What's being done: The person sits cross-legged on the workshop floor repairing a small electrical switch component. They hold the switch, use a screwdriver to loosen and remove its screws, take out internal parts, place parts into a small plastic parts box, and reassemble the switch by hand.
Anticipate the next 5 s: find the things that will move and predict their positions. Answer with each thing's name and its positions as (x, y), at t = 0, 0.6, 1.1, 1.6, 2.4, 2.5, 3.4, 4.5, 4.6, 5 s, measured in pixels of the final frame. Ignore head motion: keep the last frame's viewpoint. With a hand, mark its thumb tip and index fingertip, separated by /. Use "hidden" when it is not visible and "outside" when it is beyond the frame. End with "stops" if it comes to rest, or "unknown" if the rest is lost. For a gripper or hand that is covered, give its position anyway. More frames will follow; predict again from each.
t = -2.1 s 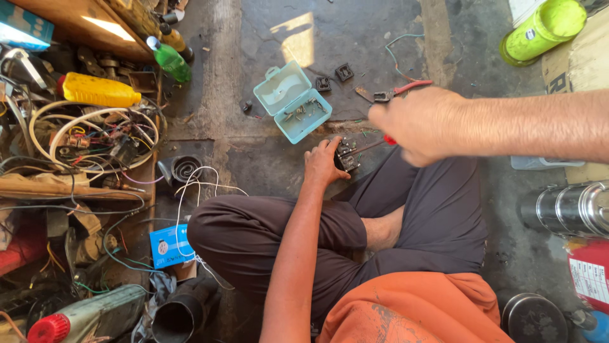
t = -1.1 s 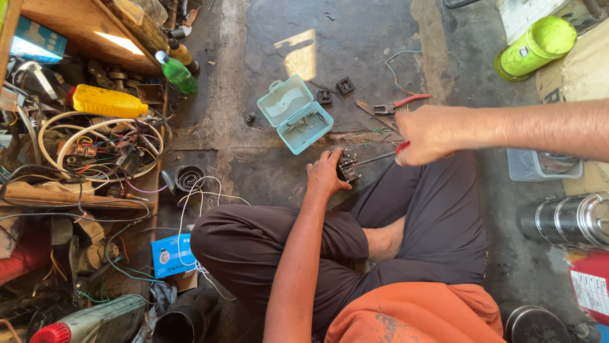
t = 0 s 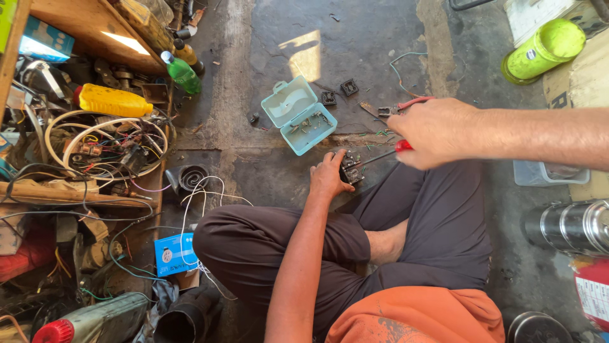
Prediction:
right hand: (409, 155)/(406, 132) (415, 157)/(421, 134) (408, 151)/(430, 145) (406, 152)/(416, 140) (414, 150)/(399, 135) (418, 153)/(404, 145) (400, 152)/(405, 134) (411, 155)/(408, 142) (405, 157)/(414, 143) (419, 153)/(406, 144)

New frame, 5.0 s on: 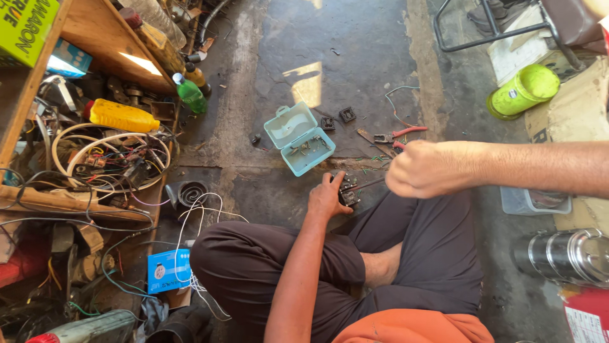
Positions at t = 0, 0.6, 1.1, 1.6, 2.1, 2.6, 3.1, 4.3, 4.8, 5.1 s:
right hand: (413, 178)/(401, 169) (414, 176)/(414, 163) (423, 183)/(411, 174) (416, 183)/(399, 167) (401, 181)/(399, 170) (407, 186)/(396, 177) (402, 175)/(414, 165) (419, 187)/(399, 177) (411, 183)/(398, 176) (418, 188)/(415, 176)

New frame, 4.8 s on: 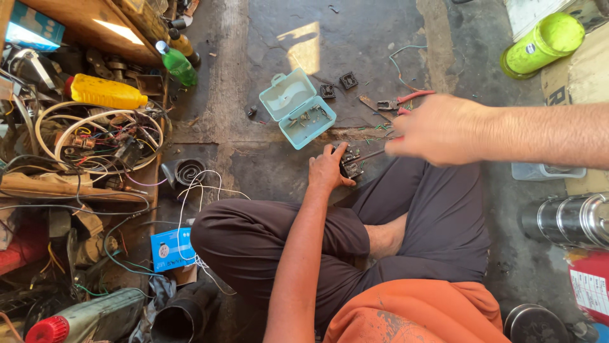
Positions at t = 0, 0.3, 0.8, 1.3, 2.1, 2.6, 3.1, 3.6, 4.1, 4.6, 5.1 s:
red-handled screwdriver: (384, 151) (387, 155) (369, 161) (380, 149) (393, 148) (388, 153) (380, 147) (418, 153) (415, 144) (403, 147) (403, 143)
left hand: (352, 187)/(344, 143) (351, 187)/(344, 142) (350, 188)/(343, 145) (355, 184)/(348, 141) (356, 186)/(349, 142) (356, 185)/(349, 141) (361, 181)/(354, 140) (357, 179)/(346, 151) (356, 180)/(354, 166) (359, 171)/(357, 166) (360, 170)/(357, 166)
right hand: (418, 150)/(404, 143) (426, 155)/(422, 143) (408, 173)/(406, 164) (419, 144)/(414, 135) (408, 149)/(413, 131) (421, 154)/(394, 139) (391, 127)/(400, 119) (500, 100)/(474, 130) (495, 103)/(466, 136) (473, 96)/(450, 132) (466, 86)/(446, 122)

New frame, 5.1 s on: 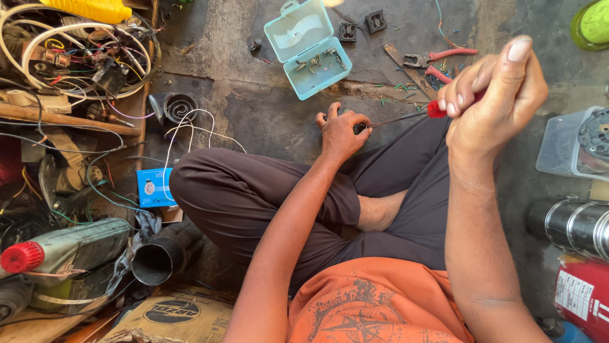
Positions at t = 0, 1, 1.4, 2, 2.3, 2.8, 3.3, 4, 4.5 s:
red-handled screwdriver: (424, 112) (421, 113) (415, 111) (420, 102) (423, 105) (421, 100) (420, 100) (415, 118) (425, 107)
left hand: (370, 130)/(367, 125) (360, 149)/(365, 125) (360, 148)/(365, 125) stops
right hand: (527, 49)/(485, 93) (444, 80)/(471, 62) (436, 78)/(455, 52) (460, 70)/(468, 43) (458, 68)/(469, 42) (461, 65)/(476, 39) (438, 76)/(458, 42) (430, 131)/(444, 104) (446, 111)/(459, 96)

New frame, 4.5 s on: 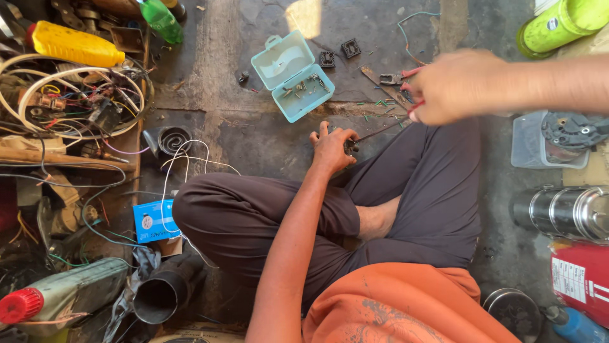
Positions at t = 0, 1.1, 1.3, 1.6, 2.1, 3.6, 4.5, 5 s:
red-handled screwdriver: (404, 119) (404, 117) (397, 117) (400, 121) (396, 113) (411, 118) (416, 112) (393, 123)
left hand: (353, 164)/(355, 140) (356, 162)/(359, 138) (357, 161)/(359, 137) (356, 161)/(359, 138) (357, 161)/(360, 137) (357, 160)/(358, 137) (361, 143)/(358, 137) (359, 143)/(356, 135)
right hand: (424, 121)/(433, 106) (419, 115)/(428, 83) (444, 112)/(415, 101) (443, 112)/(422, 108) (435, 112)/(405, 103) (422, 107)/(439, 110) (422, 109)/(432, 102) (440, 116)/(425, 107)

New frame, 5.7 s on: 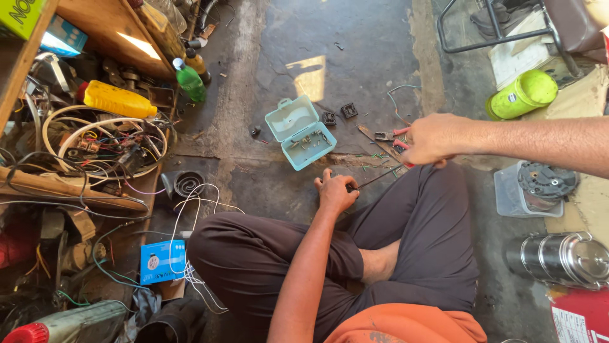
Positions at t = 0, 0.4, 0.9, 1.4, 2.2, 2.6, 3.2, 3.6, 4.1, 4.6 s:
red-handled screwdriver: (401, 166) (390, 172) (395, 162) (390, 170) (397, 167) (403, 165) (397, 171) (390, 176) (398, 167) (414, 123)
left hand: (358, 194)/(355, 188) (358, 194)/(356, 188) (358, 193)/(356, 188) (358, 193)/(356, 187) (358, 193)/(355, 187) (357, 194)/(355, 188) (351, 210)/(354, 187) (349, 212)/(354, 188) (347, 212)/(353, 189) (341, 211)/(349, 184)
right hand: (412, 161)/(430, 161) (424, 169)/(406, 162) (408, 161)/(428, 156) (421, 165)/(395, 161) (428, 169)/(409, 160) (423, 169)/(409, 158) (424, 171)/(410, 162) (423, 169)/(415, 161) (424, 165)/(410, 157) (449, 134)/(432, 119)

